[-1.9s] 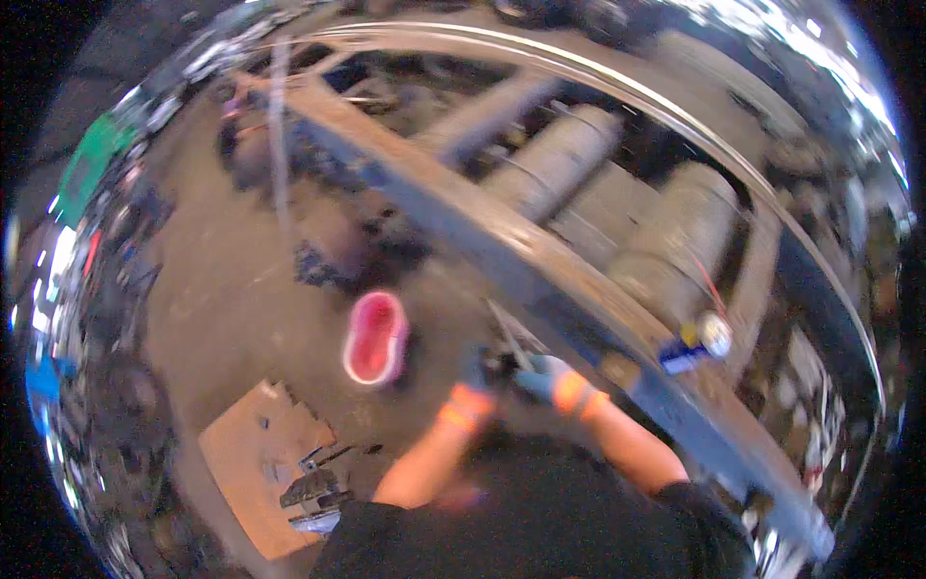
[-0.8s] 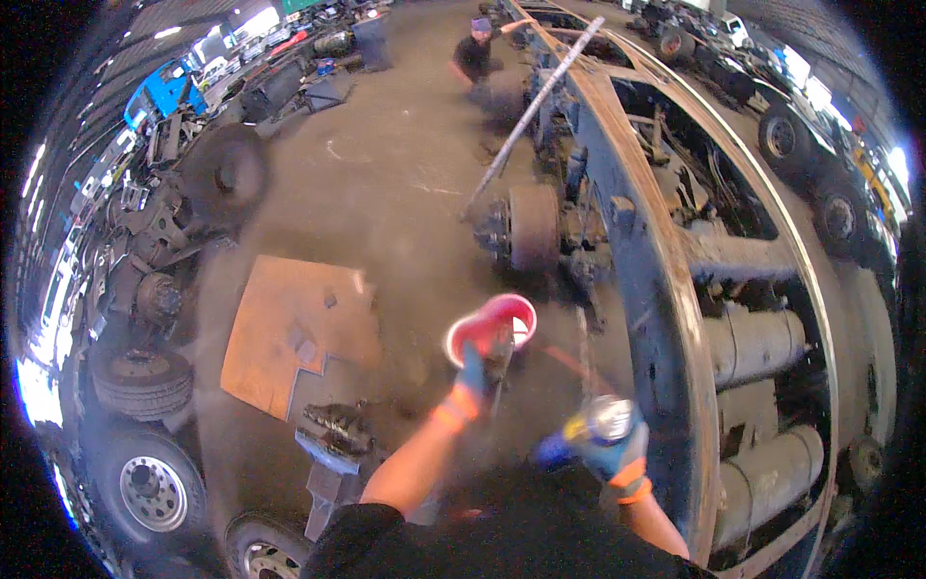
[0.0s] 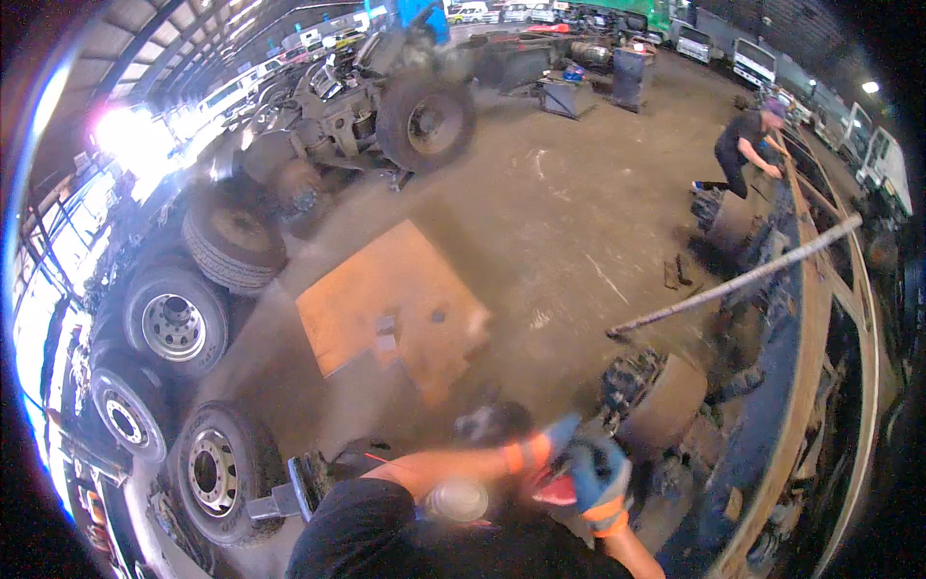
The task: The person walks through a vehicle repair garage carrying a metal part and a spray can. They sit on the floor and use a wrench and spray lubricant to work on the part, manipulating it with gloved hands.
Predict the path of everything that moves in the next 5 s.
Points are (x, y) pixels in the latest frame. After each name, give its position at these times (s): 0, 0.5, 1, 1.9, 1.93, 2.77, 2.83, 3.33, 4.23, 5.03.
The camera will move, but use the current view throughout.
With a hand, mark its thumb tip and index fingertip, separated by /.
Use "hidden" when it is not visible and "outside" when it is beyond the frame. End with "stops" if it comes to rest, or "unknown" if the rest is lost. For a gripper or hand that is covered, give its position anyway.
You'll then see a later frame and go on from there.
blue and yellow spray can with red straw: (457, 502) (530, 311) (563, 183) (619, 98) (620, 97) (653, 92) (654, 91) (672, 81) (696, 74) (710, 72)
locking pliers: (583, 437) (620, 271) (626, 177) hidden hidden (671, 88) (673, 89) (688, 82) (707, 75) (720, 77)
small dark cylindrical metal part: hidden hidden (621, 184) hidden hidden (669, 86) (670, 85) (688, 84) (708, 76) (720, 76)
left hand: (591, 436)/(593, 446) (604, 273)/(602, 278) (618, 174)/(618, 183) (655, 105)/(653, 111) (654, 103)/(653, 110) (670, 90)/(669, 90) (671, 90)/(671, 91) (687, 83)/(686, 84) (706, 76)/(706, 76) (718, 76)/(717, 77)
right hand: (573, 455)/(571, 441) (606, 249)/(610, 258) (633, 169)/(632, 170) (656, 105)/(655, 106) (657, 103)/(655, 102) (671, 80)/(670, 80) (672, 78)/(671, 77) (688, 84)/(688, 84) (708, 76)/(708, 76) (719, 75)/(719, 76)

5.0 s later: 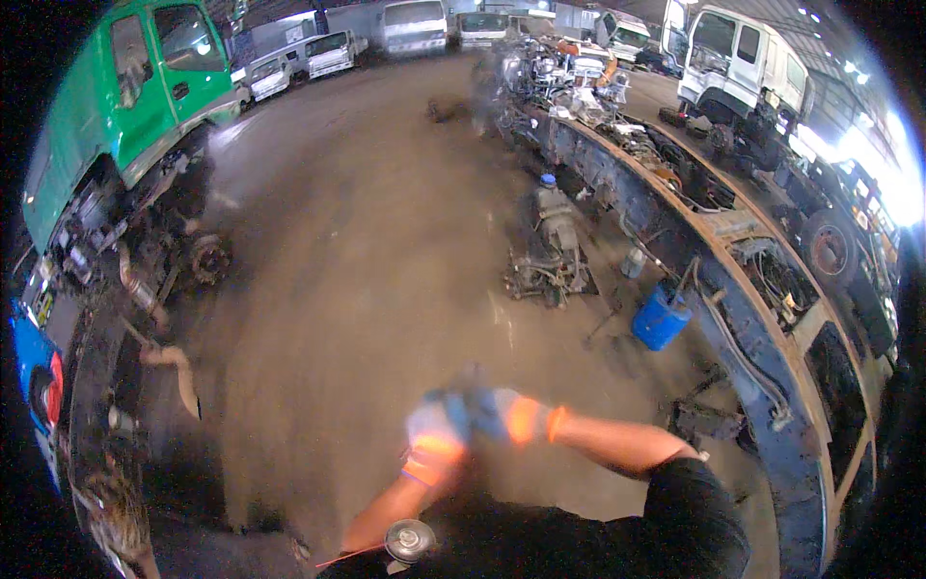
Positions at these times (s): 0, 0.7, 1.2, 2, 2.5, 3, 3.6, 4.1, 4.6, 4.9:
blue and yellow spray can with red straw: (409, 543) (390, 216) (389, 149) (382, 103) (384, 92) (385, 83) (382, 73) (397, 67) (415, 58) (425, 53)
locking pliers: (473, 388) (439, 163) (414, 122) (405, 92) hidden hidden hidden hidden (434, 56) (441, 51)
small dark cylindrical metal part: (476, 413) (434, 164) (412, 124) (404, 93) (395, 81) (397, 75) hidden hidden (433, 56) (440, 51)
left hand: (459, 403)/(454, 411) (427, 163)/(433, 175) (408, 124)/(409, 130) (401, 92)/(401, 95) (394, 80)/(394, 83) (395, 74)/(396, 75) (399, 70)/(400, 71) (415, 65)/(415, 67) (432, 55)/(432, 57) (441, 50)/(441, 52)
right hand: (476, 420)/(473, 415) (437, 158)/(432, 151) (415, 122)/(414, 121) (407, 93)/(407, 92) (397, 79)/(397, 79) (399, 75)/(398, 75) (401, 69)/(401, 69) (414, 62)/(414, 62) (432, 56)/(432, 56) (439, 50)/(440, 49)

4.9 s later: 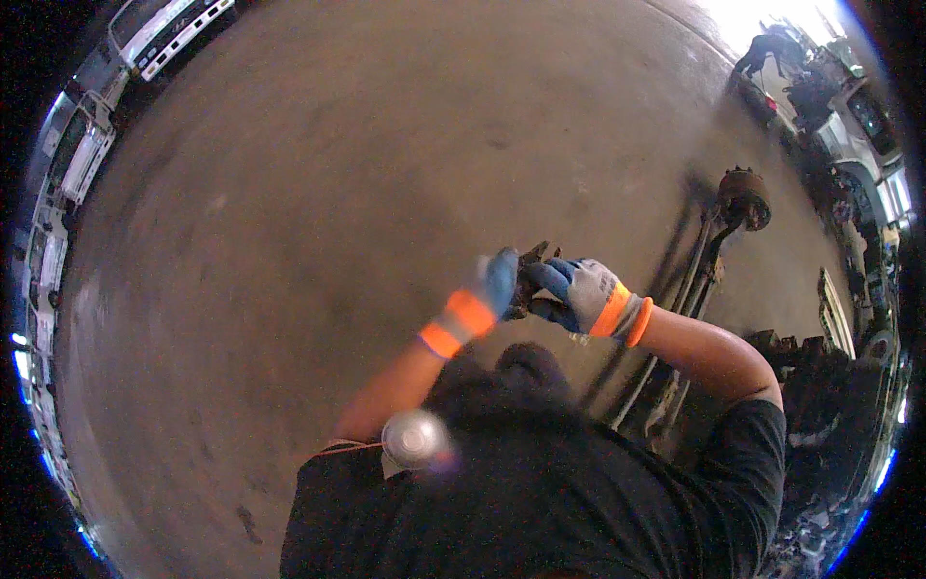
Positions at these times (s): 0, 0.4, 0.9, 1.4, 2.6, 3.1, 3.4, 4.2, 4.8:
blue and yellow spray can with red straw: (414, 440) (447, 143) (477, 33) outside outside outside outside outside outside
locking pliers: (528, 266) (545, 81) hidden hidden hidden hidden hidden hidden hidden
small dark cylindrical metal part: (524, 289) (544, 87) (536, 18) hidden hidden outside outside outside outside
left hand: (517, 251)/(522, 280) (536, 72)/(528, 92) (536, 14)/(534, 25) outside outside outside outside outside outside
right hand: (538, 303)/(535, 281) (545, 82)/(549, 85) (546, 15)/(547, 15) outside outside outside outside outside outside

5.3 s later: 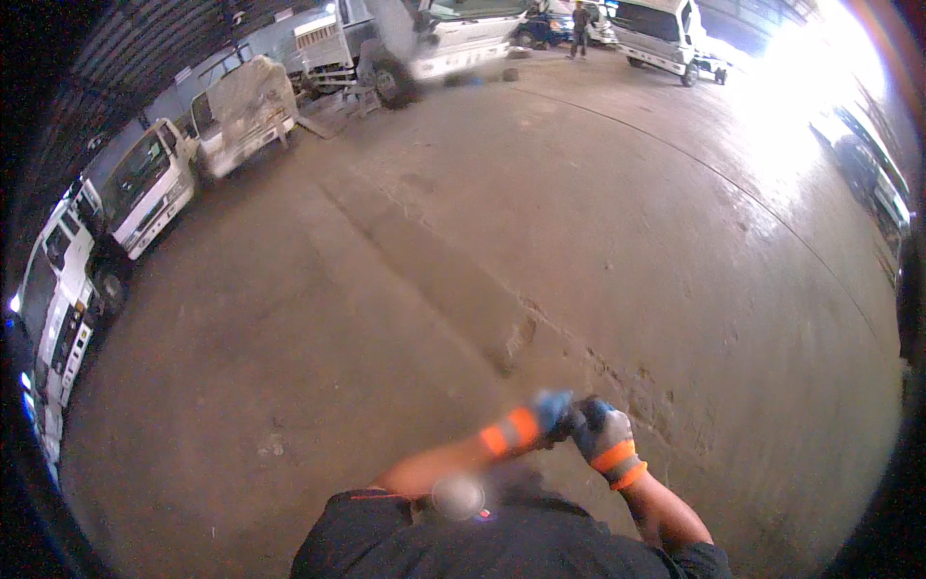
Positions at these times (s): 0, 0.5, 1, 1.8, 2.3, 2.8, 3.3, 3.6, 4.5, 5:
blue and yellow spray can with red straw: (459, 498) (568, 259) (586, 161) (592, 85) (588, 65) (583, 66) (576, 60) (572, 52) (556, 39) (553, 38)
small dark cylindrical metal part: (574, 418) (618, 196) (623, 131) (615, 74) (604, 61) (596, 55) (584, 51) (577, 45) (562, 36) (557, 32)
left hand: (578, 427)/(578, 421) (622, 211)/(618, 214) (626, 146)/(626, 146) (614, 77)/(614, 84) (603, 64)/(602, 66) (595, 60)/(594, 64) (584, 58)/(584, 57) (578, 51)/(577, 50) (562, 38)/(562, 39) (557, 35)/(557, 38)
right hand: (580, 421)/(581, 415) (616, 173)/(617, 176) (624, 113)/(626, 115) (617, 62)/(615, 65) (606, 56)/(605, 57) (596, 48)/(595, 48) (585, 43)/(585, 44) (577, 39)/(577, 40) (563, 32)/(563, 33) (557, 27)/(557, 28)

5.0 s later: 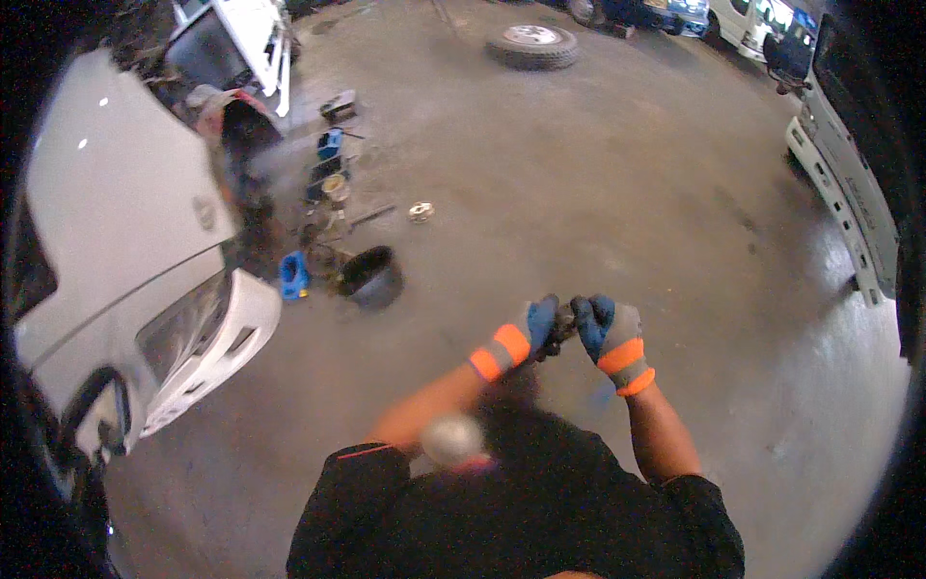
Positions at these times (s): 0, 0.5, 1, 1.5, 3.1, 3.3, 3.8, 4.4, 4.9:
blue and yellow spray can with red straw: (453, 441) (477, 171) (461, 60) (373, 31) (347, 153) (368, 168) stops
locking pliers: hidden (523, 75) (447, 23) (368, 52) (364, 148) (381, 158) (399, 177) (394, 168) (394, 168)
small dark cylindrical metal part: (563, 323) (532, 120) (453, 54) (376, 68) hidden hidden hidden (408, 167) (390, 155)
left hand: (560, 318)/(559, 326) (511, 100)/(533, 103) (447, 46)/(449, 41) (365, 66)/(370, 68) (373, 152)/(372, 163) (388, 164)/(388, 173) (403, 183)/(406, 188) (405, 170)/(405, 173) (395, 161)/(395, 161)
right hand: (574, 309)/(577, 308) (553, 105)/(541, 109) (477, 39)/(476, 49) (388, 38)/(376, 47) (357, 152)/(349, 160) (377, 167)/(370, 177) (374, 172)/(368, 179) (379, 174)/(379, 180) (391, 146)/(390, 154)

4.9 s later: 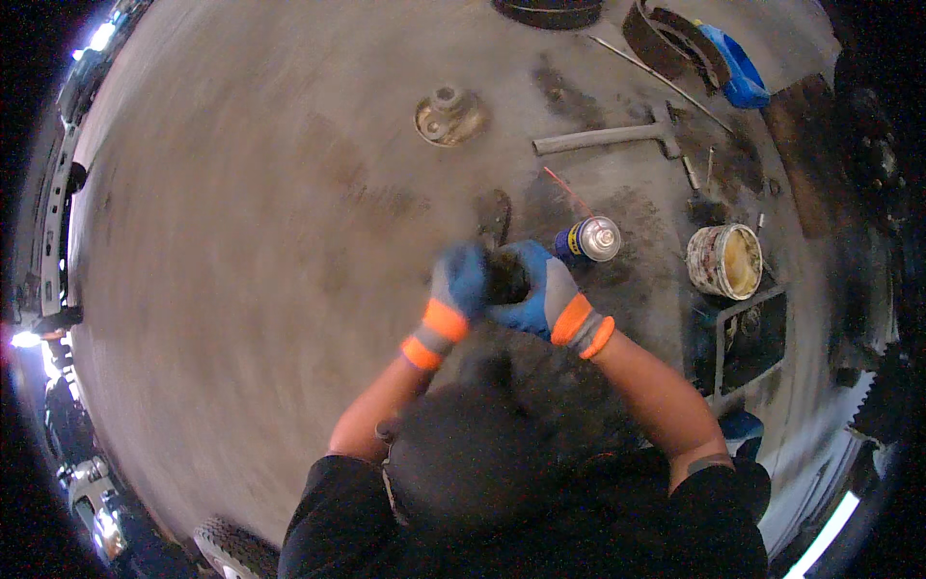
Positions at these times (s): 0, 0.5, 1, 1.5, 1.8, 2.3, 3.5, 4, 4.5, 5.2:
small dark cylindrical metal part: (503, 276) (505, 285) (511, 278) (509, 274) (496, 270) (492, 270) (482, 294) (507, 316) (517, 336) (520, 347)
left hand: (480, 249)/(486, 263) (486, 256)/(491, 270) (480, 263)/(483, 263) (468, 256)/(476, 257) (463, 255)/(473, 253) (468, 266)/(472, 245) (477, 321)/(497, 283) (530, 350)/(533, 320) (531, 361)/(524, 346) (532, 378)/(540, 359)
right hand: (488, 309)/(494, 261) (490, 310)/(503, 273) (493, 307)/(500, 255) (499, 295)/(501, 248) (512, 270)/(518, 239) (495, 294)/(513, 239) (496, 311)/(508, 260) (529, 273)/(515, 286) (553, 257)/(530, 304) (539, 281)/(528, 322)

